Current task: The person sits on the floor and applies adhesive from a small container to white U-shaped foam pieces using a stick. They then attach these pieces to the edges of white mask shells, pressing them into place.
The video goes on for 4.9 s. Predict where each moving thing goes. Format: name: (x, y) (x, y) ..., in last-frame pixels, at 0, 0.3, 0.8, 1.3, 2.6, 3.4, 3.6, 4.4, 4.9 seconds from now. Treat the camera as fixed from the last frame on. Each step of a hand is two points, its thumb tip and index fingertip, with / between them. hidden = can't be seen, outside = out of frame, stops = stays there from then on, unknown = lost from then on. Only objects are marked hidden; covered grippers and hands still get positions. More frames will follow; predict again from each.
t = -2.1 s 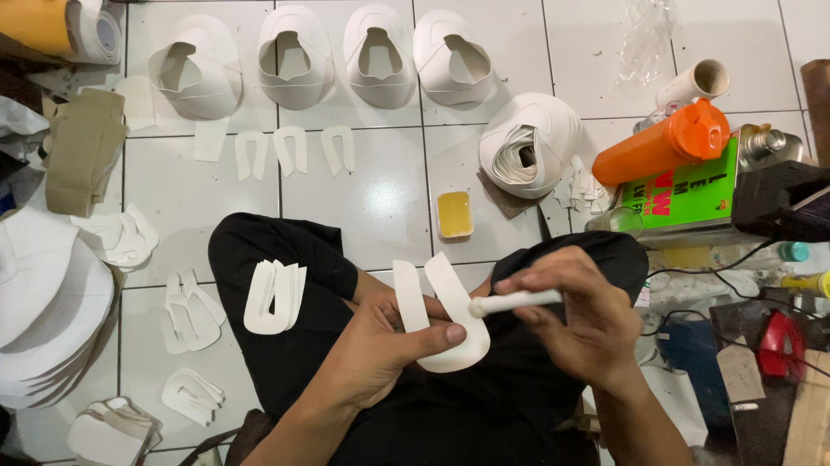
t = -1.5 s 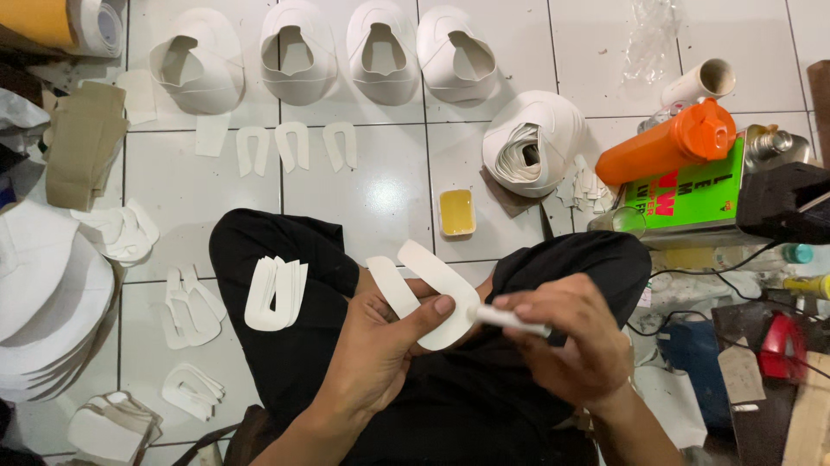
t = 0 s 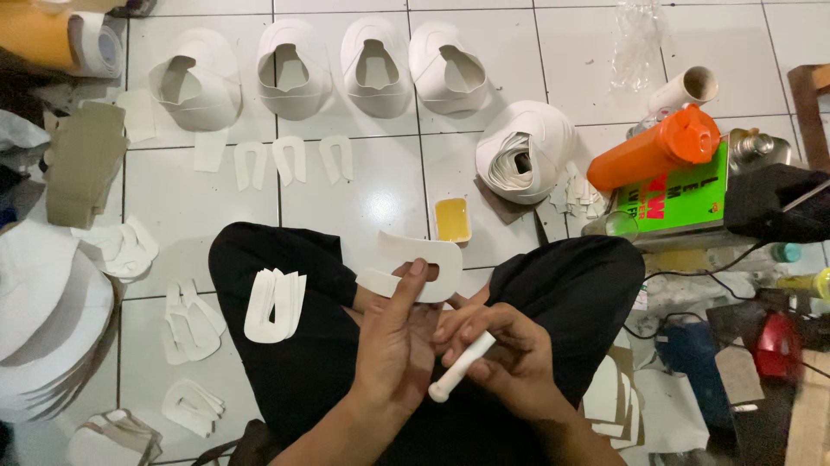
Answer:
white U-shaped foam piece: (415, 269) (449, 279) (433, 335) (404, 313) (393, 295) (433, 337) (431, 337) (430, 328) (429, 335)
white glue applicator stick: (462, 366) (494, 352) (490, 349) (457, 219) (482, 235) (473, 285) (473, 288) (492, 302) (490, 300)
left hand: (419, 263)/(416, 275) (355, 279)/(430, 288) (420, 317)/(447, 320) (392, 296)/(411, 296) (401, 286)/(399, 282) (446, 330)/(459, 322) (442, 329)/(450, 325) (436, 318)/(435, 313) (435, 315)/(439, 311)
right hand: (472, 369)/(467, 339) (507, 355)/(494, 326) (492, 349)/(472, 336) (449, 220)/(454, 214) (478, 241)/(483, 234) (487, 285)/(477, 270) (486, 286)/(473, 274) (506, 297)/(491, 287) (504, 296)/(490, 282)

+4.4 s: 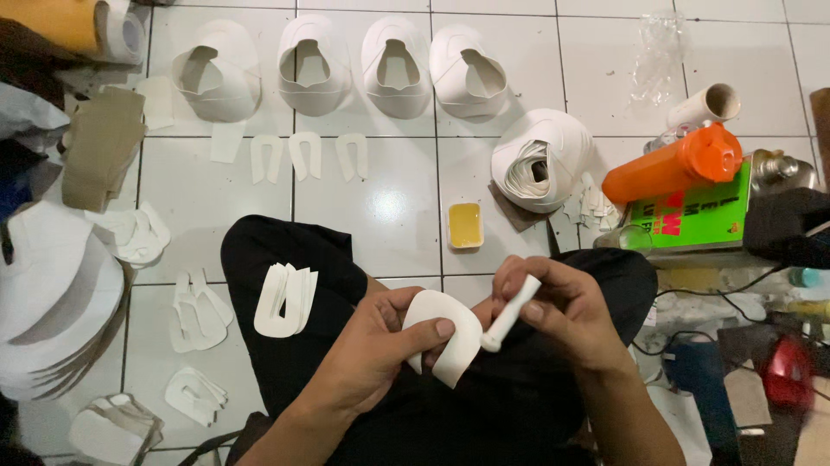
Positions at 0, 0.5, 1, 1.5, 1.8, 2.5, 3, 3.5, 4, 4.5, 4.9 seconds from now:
white U-shaped foam piece: (444, 334) (442, 341) (443, 333) (426, 298) (429, 306) (434, 328) (427, 318) (415, 305) (420, 303) (410, 294) (423, 305)
white glue applicator stick: (511, 312) (509, 311) (519, 305) (484, 378) (483, 376) (493, 292) (494, 315) (498, 350) (492, 332) (485, 371) (504, 349)
left hand: (450, 324)/(449, 319) (449, 321)/(453, 316) (449, 311)/(444, 298) (426, 275)/(420, 277) (442, 312)/(444, 300) (455, 335)/(451, 320) (444, 314)/(445, 301) (430, 303)/(429, 285) (437, 302)/(433, 284) (423, 290)/(422, 271) (437, 307)/(435, 287)
right hand: (526, 308)/(509, 297) (523, 307)/(508, 291) (517, 307)/(508, 290) (486, 374)/(476, 360) (488, 373)/(478, 360) (497, 298)/(492, 282) (493, 321)/(489, 307) (504, 360)/(501, 349) (492, 342)/(492, 328) (487, 383)/(489, 369) (507, 363)/(507, 350)

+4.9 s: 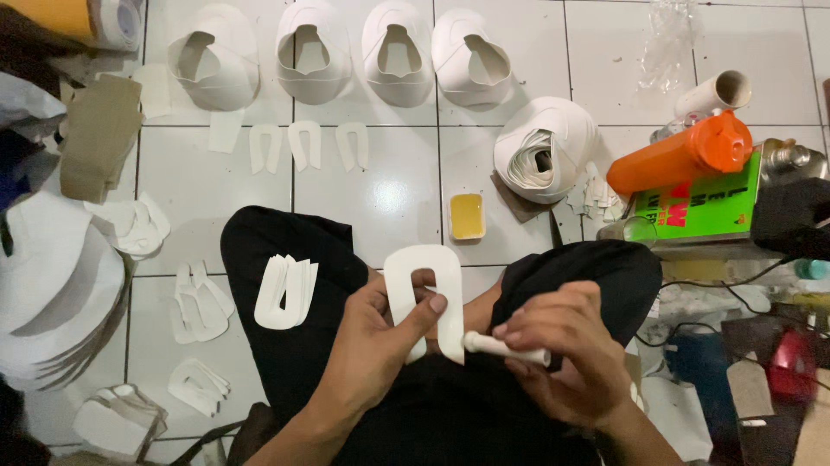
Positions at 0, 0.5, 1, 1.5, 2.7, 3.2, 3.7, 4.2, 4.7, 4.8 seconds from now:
white U-shaped foam piece: (424, 299) (419, 276) (404, 156) (404, 146) stops
white glue applicator stick: (506, 348) (580, 230) (542, 206) (524, 214) (536, 224) stops
stack of white U-shaped foam pieces: (285, 291) (285, 291) (285, 291) (285, 291) (285, 291) (285, 281) (310, 282) (396, 229) stops
left hand: (439, 301)/(437, 281) (429, 281)/(432, 266) (411, 158)/(400, 151) (415, 159)/(404, 137) (437, 255)/(439, 221) (346, 280)/(328, 259) (319, 293)/(306, 290) (383, 240)/(369, 231) (265, 166)/(270, 162) (268, 165)/(274, 168)
right hand: (509, 358)/(510, 345) (590, 248)/(595, 233) (545, 224)/(552, 218) (524, 218)/(528, 219) (541, 235)/(545, 232) (545, 231)/(567, 226) (538, 259)/(562, 246) (530, 257)/(540, 243) (525, 254)/(530, 242) (524, 254)/(528, 241)

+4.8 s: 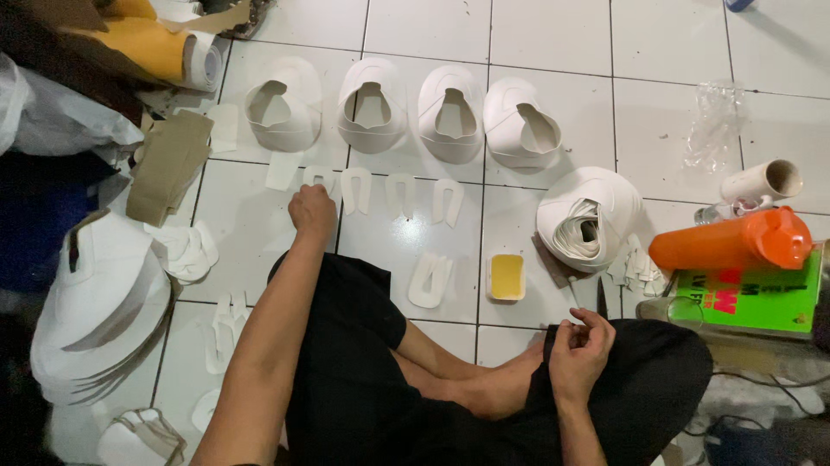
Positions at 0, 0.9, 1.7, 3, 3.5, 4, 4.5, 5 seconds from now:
white U-shaped foam piece: (319, 181) (501, 312) (548, 393) outside outside outside outside outside
white mask shell: (283, 105) (283, 105) (342, 368) (417, 381) (468, 408) (489, 410) (492, 413) (501, 422)
left hand: (318, 202)/(323, 206) (353, 202)/(347, 184) (339, 425)/(351, 400) (421, 388)/(420, 410) (473, 407)/(469, 445) (497, 403)/(488, 420) (498, 407)/(495, 425) (505, 424)/(493, 439)
right hand: (569, 324)/(575, 311) (510, 301)/(511, 286) (547, 376)/(536, 354) (490, 459)/(490, 458) outside (507, 462)/outside outside outside

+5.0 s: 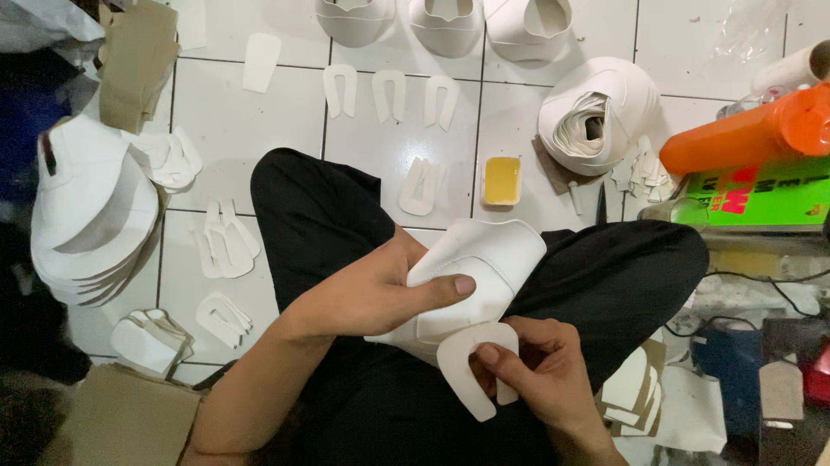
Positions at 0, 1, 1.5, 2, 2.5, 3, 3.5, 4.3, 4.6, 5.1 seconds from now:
white U-shaped foam piece: (477, 366) (464, 350) (480, 339) (510, 316) (521, 340) (511, 327) (494, 329) (480, 335) stops
white mask shell: (464, 285) (457, 282) (433, 350) (445, 323) (452, 306) (449, 308) (446, 294) (445, 295) (449, 305) (447, 306)
left hand: (468, 286)/(458, 304) (451, 320)/(442, 293) (440, 330)/(462, 315) (457, 326)/(459, 312) (466, 357)/(452, 322) (454, 340)/(436, 342) (440, 339)/(441, 313) (449, 348)/(431, 331) (453, 357)/(432, 341) (448, 361)/(438, 341)
right hand: (479, 347)/(490, 376) (461, 334)/(466, 352) (484, 356)/(482, 343) (514, 359)/(507, 313) (479, 339)/(496, 334) (475, 339)/(486, 333) (469, 334)/(498, 341) (481, 343)/(494, 334) (488, 342)/(522, 348) (489, 337)/(521, 344)

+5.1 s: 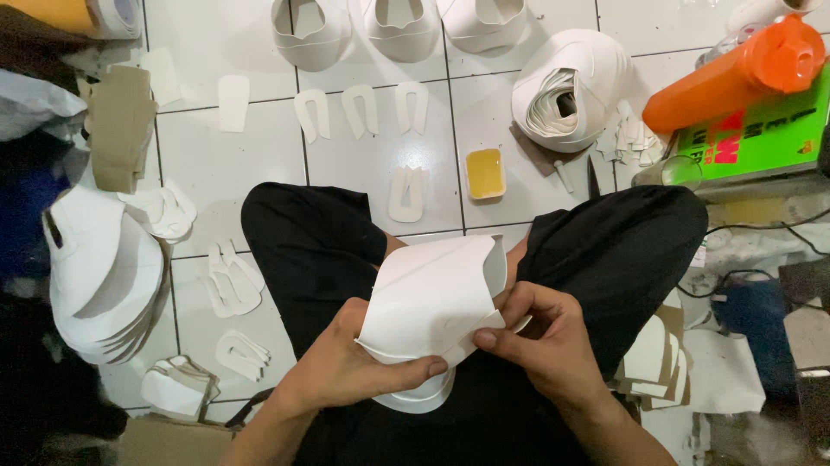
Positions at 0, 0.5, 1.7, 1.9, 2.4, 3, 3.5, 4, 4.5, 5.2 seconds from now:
white U-shaped foam piece: (469, 337) (466, 334) (469, 316) (463, 313) (461, 306) (456, 263) (455, 285) (449, 299) (448, 295) (473, 294)
white mask shell: (429, 313) (432, 313) (450, 300) (445, 306) (443, 305) (408, 255) (413, 268) (407, 277) (405, 273) (425, 260)
left hand: (435, 369)/(423, 351) (437, 366)/(441, 332) (458, 338)/(460, 310) (460, 327)/(464, 304) (441, 317)/(452, 289) (404, 277)/(401, 244) (424, 301)/(439, 266) (418, 299)/(428, 264) (429, 299)/(425, 260) (433, 272)/(435, 300)
right hand: (476, 337)/(510, 339) (483, 329)/(505, 298) (465, 290)/(469, 247) (456, 319)/(457, 257) (447, 321)/(448, 285) (475, 289)/(453, 247) (467, 303)/(457, 280) (459, 321)/(452, 295) (457, 345)/(440, 296) (460, 267)/(465, 256)

